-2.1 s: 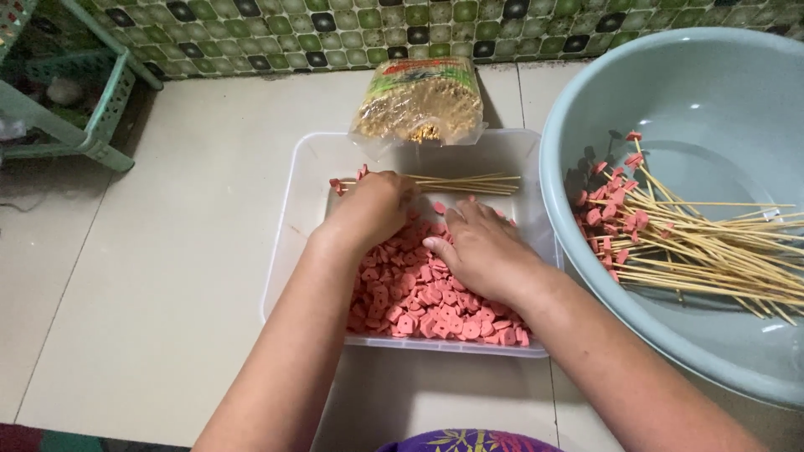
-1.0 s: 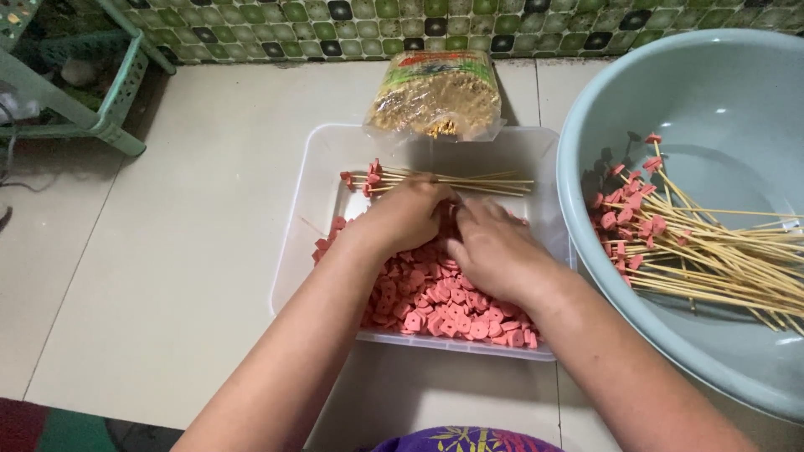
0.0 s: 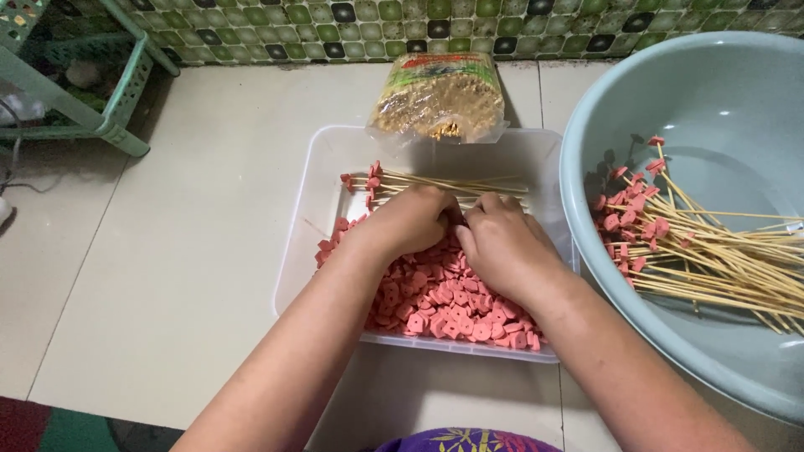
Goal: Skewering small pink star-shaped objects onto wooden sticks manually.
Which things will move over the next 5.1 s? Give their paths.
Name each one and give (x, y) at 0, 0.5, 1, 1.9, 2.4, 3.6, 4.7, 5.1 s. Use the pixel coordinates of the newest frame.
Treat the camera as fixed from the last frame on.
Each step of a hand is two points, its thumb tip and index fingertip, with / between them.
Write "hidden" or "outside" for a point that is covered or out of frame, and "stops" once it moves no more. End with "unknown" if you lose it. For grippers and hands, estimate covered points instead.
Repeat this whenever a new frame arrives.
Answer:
thin wooden skewer: hidden hidden hidden hidden hidden hidden (491, 175) (462, 175)
left hand: (440, 221)/(449, 221) (437, 217)/(452, 205) (432, 210)/(449, 197) (463, 204)/(475, 189) (415, 131)/(402, 147) (406, 118)/(402, 123) (508, 225)/(526, 220) (485, 257)/(475, 245)
right hand: (464, 230)/(473, 227) (469, 230)/(489, 236) (453, 242)/(467, 239) (488, 238)/(502, 236) (469, 234)/(491, 229) (465, 230)/(489, 227) (484, 162)/(465, 158) (484, 201)/(475, 196)

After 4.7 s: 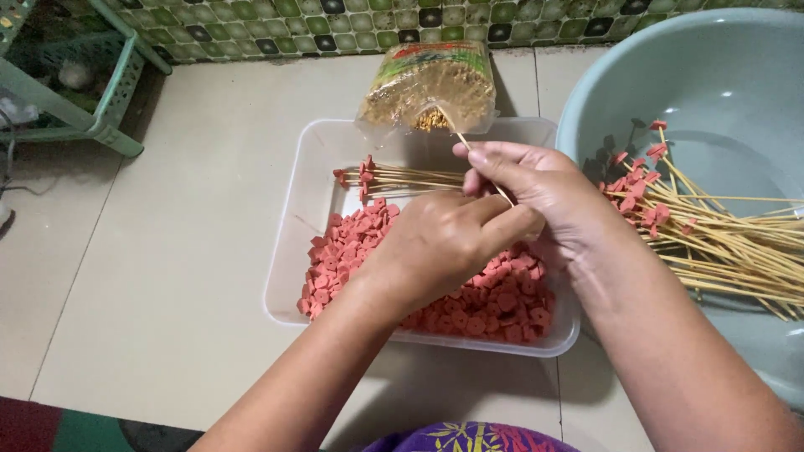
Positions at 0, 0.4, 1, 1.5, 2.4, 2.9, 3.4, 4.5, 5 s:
thin wooden skewer: (484, 167) (457, 168) (431, 176) (429, 176) (429, 167) (426, 177) stops
small pink star piece: hidden hidden hidden hidden hidden (368, 156) (352, 155) (363, 149) hidden
left hand: (502, 217)/(520, 212) (481, 251)/(470, 238) (447, 273)/(466, 247) (443, 256)/(465, 242) (426, 188)/(432, 182) (374, 160)/(353, 134) (353, 155)/(340, 140) (365, 148)/(352, 140) (364, 155)/(361, 149)
right hand: (476, 154)/(458, 149) (480, 194)/(470, 189) (473, 198)/(462, 191) (473, 198)/(462, 193) (476, 197)/(463, 191) (471, 205)/(451, 193) (468, 205)/(451, 194) (468, 205)/(454, 196) (469, 206)/(456, 197)

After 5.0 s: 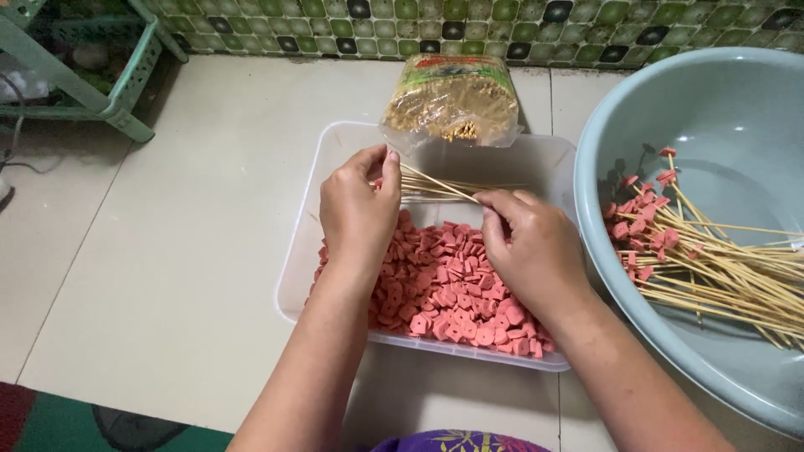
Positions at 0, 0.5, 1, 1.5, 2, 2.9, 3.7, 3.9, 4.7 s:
left hand: (388, 157)/(384, 151) (390, 162)/(388, 152) (385, 163)/(389, 153) (392, 169)/(395, 157) (445, 185)/(434, 190) (413, 200)/(417, 193) (426, 135)/(419, 142) (427, 137)/(420, 146) (436, 136)/(426, 146)

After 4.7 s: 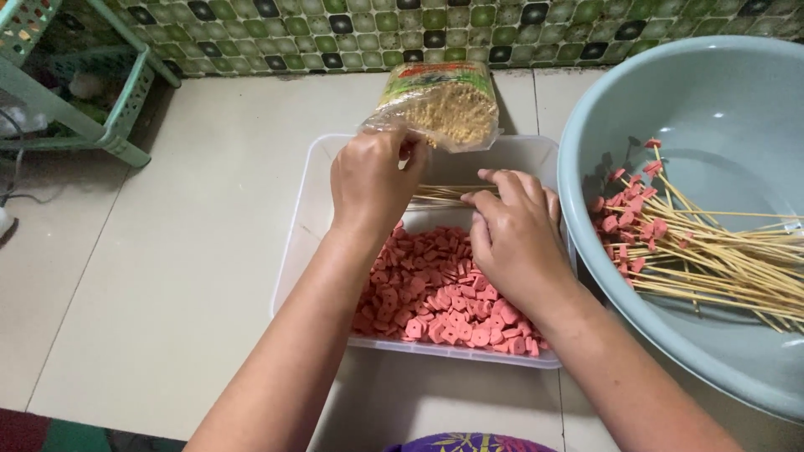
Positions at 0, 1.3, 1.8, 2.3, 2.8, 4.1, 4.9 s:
thin wooden skewer: hidden (475, 186) (445, 194) (443, 192) (437, 194) (433, 198) (434, 205)
left hand: (417, 145)/(407, 155) (480, 284)/(459, 268) (478, 303)/(469, 252) (444, 269)/(459, 251) (435, 265)/(445, 258) (367, 175)/(369, 159) (371, 175)/(368, 154)
right hand: (476, 217)/(465, 204) (476, 198)/(464, 205) (468, 214)/(463, 209) (468, 212)/(463, 211) (464, 214)/(459, 209) (462, 225)/(440, 202) (466, 231)/(444, 214)

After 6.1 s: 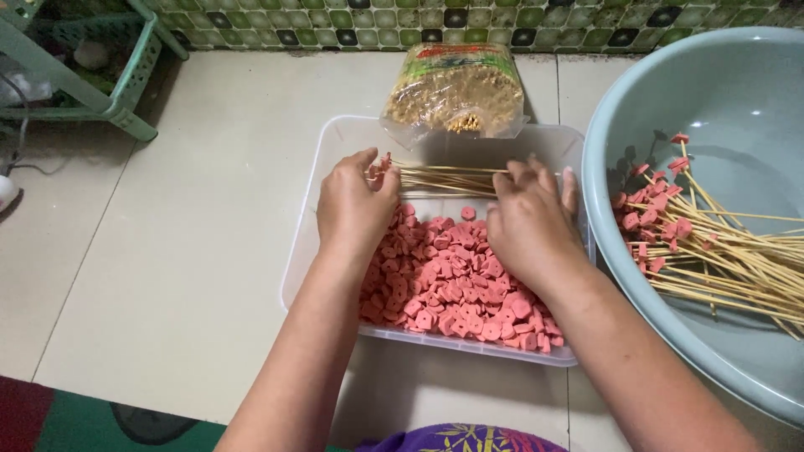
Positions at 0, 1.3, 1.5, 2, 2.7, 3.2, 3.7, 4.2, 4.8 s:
thin wooden skewer: hidden hidden hidden (461, 148) (480, 185) (488, 175) (474, 172) (461, 165) (458, 167)
left hand: (387, 174)/(373, 156) (433, 134)/(424, 125) (437, 133)/(430, 128) (483, 175)/(476, 176) (523, 295)/(514, 284) (516, 297)/(499, 231) (460, 269)/(470, 262) (469, 261)/(477, 256) (474, 270)/(493, 263)
right hand: (494, 210)/(498, 183) (481, 212)/(491, 196) (481, 209)/(490, 197) (514, 179)/(488, 161) (479, 199)/(472, 181) (494, 188)/(482, 180) (493, 190)/(482, 184) (490, 185)/(481, 184) (486, 184)/(475, 185)

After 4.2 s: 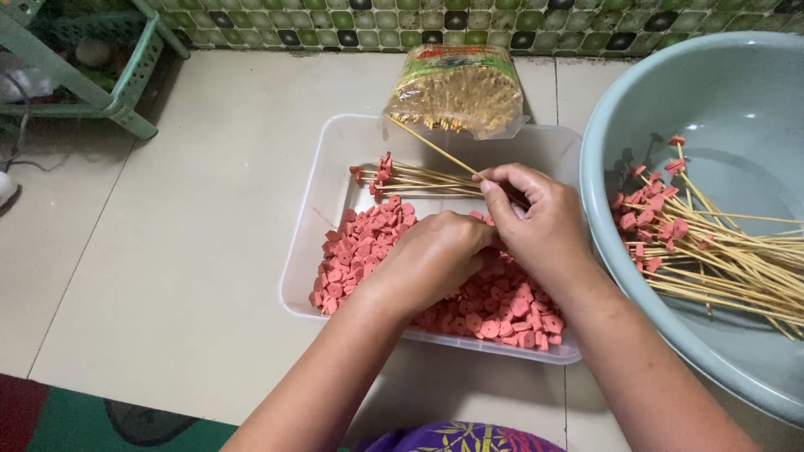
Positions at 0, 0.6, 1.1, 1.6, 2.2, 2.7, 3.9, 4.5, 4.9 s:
thin wooden skewer: (462, 164) (459, 167) (447, 174) (450, 177) (446, 179) (449, 183) (452, 180) (453, 182) (458, 176)
left hand: (469, 261)/(477, 255) (474, 269)/(493, 263) (479, 279)/(488, 267) (470, 255)/(493, 249) (403, 159)/(394, 142) (373, 155)/(353, 133) (382, 150)/(372, 126) (387, 156)/(385, 138) (384, 149)/(378, 138)
right hand: (490, 184)/(481, 184) (487, 184)/(476, 185) (480, 188)/(469, 193) (479, 187)/(468, 194) (475, 198)/(456, 191) (484, 205)/(464, 195) (485, 203)/(463, 191) (484, 204)/(464, 193) (502, 202)/(488, 205)

